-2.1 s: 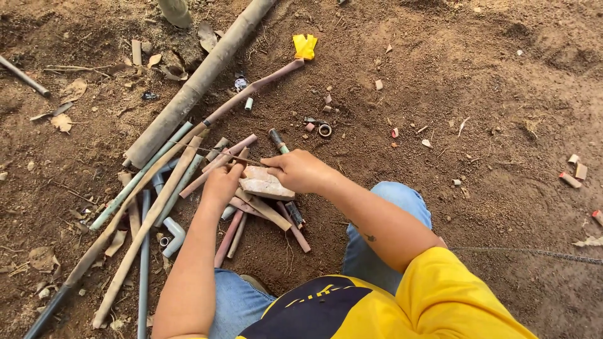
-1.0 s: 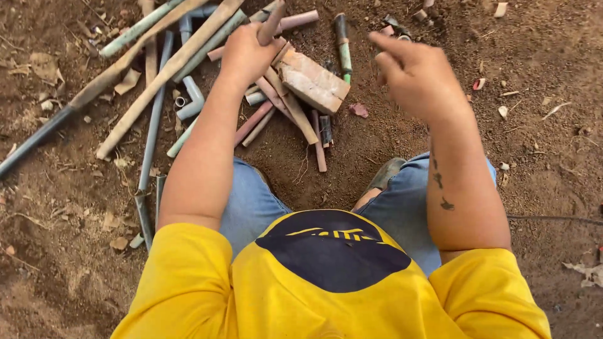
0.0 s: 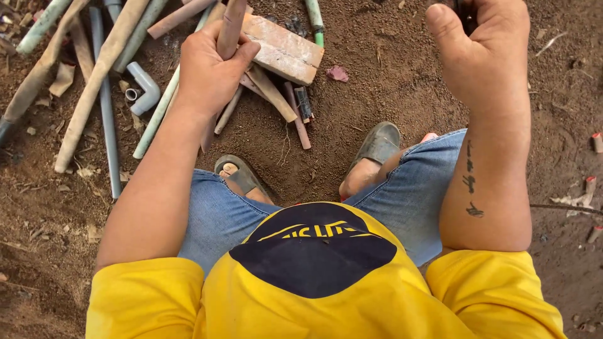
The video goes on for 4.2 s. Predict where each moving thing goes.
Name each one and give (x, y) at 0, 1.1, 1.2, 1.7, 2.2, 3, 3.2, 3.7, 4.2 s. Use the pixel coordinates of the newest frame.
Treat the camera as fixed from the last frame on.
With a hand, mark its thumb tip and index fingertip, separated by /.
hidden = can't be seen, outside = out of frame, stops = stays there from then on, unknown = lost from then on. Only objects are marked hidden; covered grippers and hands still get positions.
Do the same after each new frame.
dusty pink pipe with flared end: (224, 52) (261, 200) (248, 195) (184, 206) (96, 229) (124, 242) (133, 242) (139, 253) (153, 304)
hand saw with black handle: (464, 11) (390, 65) (393, 65) (413, 65) (436, 65) (393, 131) (399, 108) (340, 84) (292, 102)
left hand: (252, 50)/(245, 50) (286, 180)/(279, 183) (276, 175)/(269, 176) (196, 184)/(195, 189) (113, 219)/(106, 215) (141, 234)/(133, 234) (155, 237)/(139, 230) (161, 248)/(138, 241) (166, 269)/(143, 266)
right hand: (430, 12)/(437, 12) (355, 55)/(369, 77) (357, 59)/(370, 79) (347, 52)/(356, 70) (433, 82)/(424, 51) (401, 154)/(385, 141) (410, 144)/(396, 128) (358, 119)/(345, 98) (333, 142)/(324, 112)

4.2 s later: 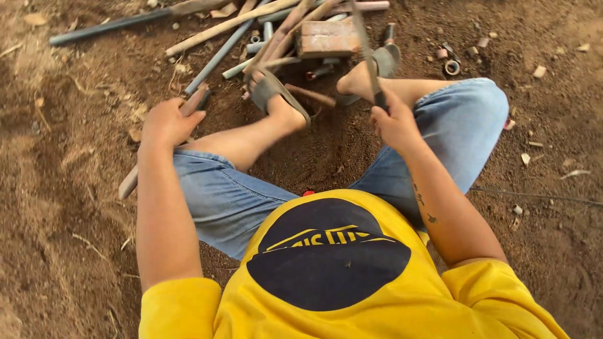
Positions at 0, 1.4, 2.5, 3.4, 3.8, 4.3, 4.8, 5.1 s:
dusty pink pipe with flared end: (168, 137) (216, 37) (286, 73) (264, 155) (280, 132) (268, 123) (258, 107) (194, 64)
hand saw with black handle: (367, 57) (366, 17) (361, 41) (314, 86) (362, 66) (323, 68) (295, 43) outside
pale reddish brick: (330, 39) (330, 39) (320, 52) (284, 122) (310, 103) (289, 90) stops
left hand: (203, 115)/(186, 111) (232, 35)/(220, 41) (301, 49)/(299, 54) (262, 128)/(253, 141) (287, 112)/(277, 117) (270, 103)/(267, 107) (254, 86)/(264, 98) (175, 30)/(195, 19)
right hand: (377, 106)/(382, 83) (353, 52)/(355, 58) (350, 60)/(347, 66) (314, 110)/(310, 116) (349, 92)/(344, 96) (337, 103)/(333, 109) (330, 89)/(324, 94) (342, 31)/(331, 27)

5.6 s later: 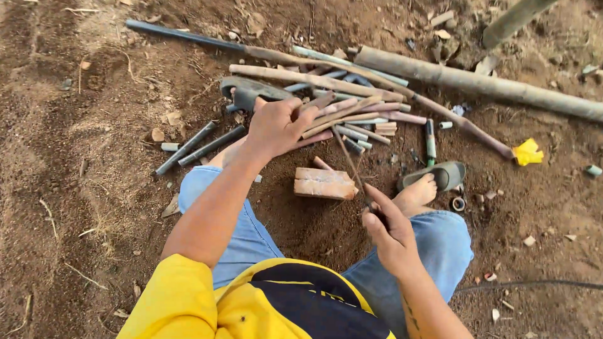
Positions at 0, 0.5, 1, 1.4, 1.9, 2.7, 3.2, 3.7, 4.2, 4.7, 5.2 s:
dusty pink pipe with flared end: (278, 127) (282, 119) (288, 109) (296, 116) (298, 115) (289, 116) (283, 124) (282, 121) (303, 135) (296, 125) (303, 127)
hand saw with black handle: (354, 172) (341, 156) (341, 152) (338, 141) (332, 144) (325, 138) (317, 138) (319, 140) (343, 140) (337, 138) (345, 138)
left hand: (314, 108)/(295, 127) (320, 109)/(296, 120) (332, 105)/(305, 113) (333, 115)/(308, 117) (335, 113)/(307, 120) (328, 116)/(298, 124) (309, 122)/(286, 130) (306, 125)/(289, 124) (345, 130)/(316, 137) (339, 122)/(308, 129) (343, 121)/(316, 130)
right hand: (372, 215)/(368, 186) (366, 234)/(364, 205) (362, 236)/(364, 209) (358, 231)/(361, 205) (357, 230)/(357, 206) (355, 227)/(354, 204) (347, 221)/(345, 198) (352, 224)/(351, 201) (368, 227)/(371, 200) (364, 223)/(366, 197) (367, 222)/(369, 196)

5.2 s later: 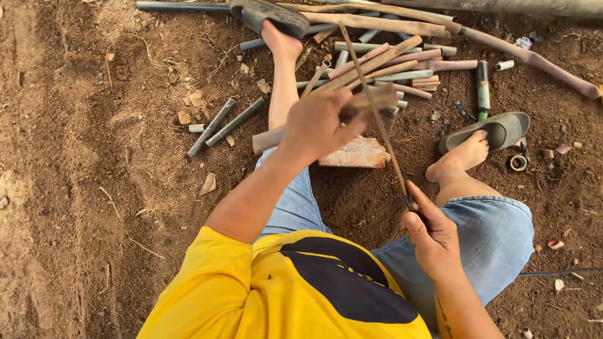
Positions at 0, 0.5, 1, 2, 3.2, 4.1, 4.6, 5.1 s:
dusty pink pipe with flared end: (325, 119) (319, 114) (322, 120) (323, 122) (336, 139) (326, 131) (330, 149) (322, 141)
hand saw with black handle: (379, 121) (375, 119) (378, 117) (368, 128) (375, 129) (367, 128) (359, 128) (356, 125)
left hand: (371, 108)/(343, 118) (362, 106)/(334, 113) (369, 115)/(336, 119) (376, 118)/(336, 132) (387, 136)/(347, 147) (376, 131)/(338, 139) (375, 146)/(335, 155) (353, 136)/(327, 150)
right hand: (409, 215)/(410, 186) (406, 217)/(405, 186) (407, 216)/(405, 186) (402, 220)/(401, 193) (406, 224)/(408, 195) (404, 220)/(402, 192) (403, 218)/(399, 191) (398, 222)/(396, 193)

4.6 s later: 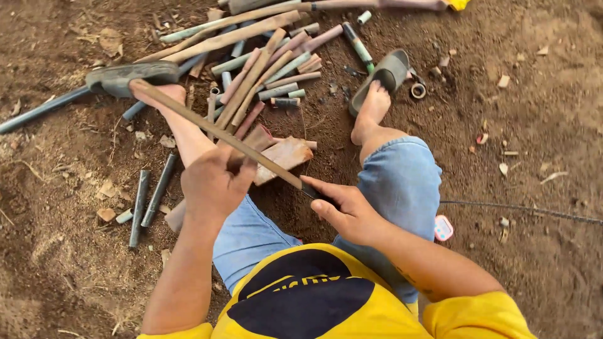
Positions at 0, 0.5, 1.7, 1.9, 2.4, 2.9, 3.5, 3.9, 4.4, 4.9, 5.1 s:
dusty pink pipe with flared end: (221, 177) (212, 173) (225, 170) (217, 167) (210, 157) (224, 176) (227, 178) (232, 173) (238, 168) (221, 165) (226, 169)
hand saw with black handle: (237, 144) (229, 145) (248, 129) (251, 129) (259, 126) (260, 141) (254, 136) (270, 133) (271, 121) (265, 124) (266, 126)
left hand: (259, 154)/(232, 179) (238, 154)/(224, 177) (255, 151)/(247, 153) (246, 146)/(236, 145) (242, 134)/(230, 132) (258, 157)/(240, 160) (260, 155)/(251, 158) (266, 150)/(249, 155) (270, 142)/(251, 153) (255, 135)/(238, 148) (256, 139)/(238, 140)
right hand: (318, 201)/(306, 178) (314, 207)/(302, 182) (326, 201)/(313, 181) (329, 201)/(313, 182) (331, 197)/(315, 178) (325, 205)/(310, 185) (325, 203)/(311, 186) (330, 194)/(316, 178) (334, 187)/(318, 173) stops

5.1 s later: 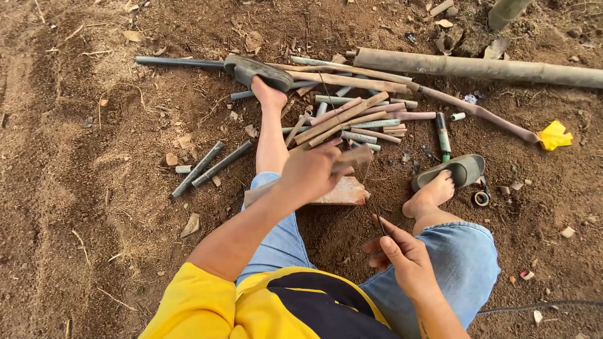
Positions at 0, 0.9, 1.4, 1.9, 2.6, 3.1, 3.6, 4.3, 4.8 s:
dusty pink pipe with flared end: (309, 177) (313, 180) (310, 179) (300, 182) (305, 186) (300, 172) (308, 181) (305, 174) (314, 191)
hand saw with black handle: (354, 160) (357, 155) (355, 163) (330, 148) (331, 149) (325, 148) (337, 148) (337, 151) (337, 162)
left hand: (348, 166)/(330, 160) (350, 173)/(332, 171) (346, 171)/(332, 171) (333, 182)/(315, 174) (340, 184)/(318, 178) (341, 174)/(314, 174) (337, 179)/(329, 168) (333, 168)/(327, 166) (346, 192)/(334, 193)
right hand: (384, 240)/(377, 219) (384, 239)/(376, 219) (381, 241)/(373, 221) (371, 245)/(365, 222) (370, 246)/(365, 223) (371, 246)/(366, 224) (374, 244)/(369, 223) (376, 243)/(371, 221) (377, 242)/(367, 227)

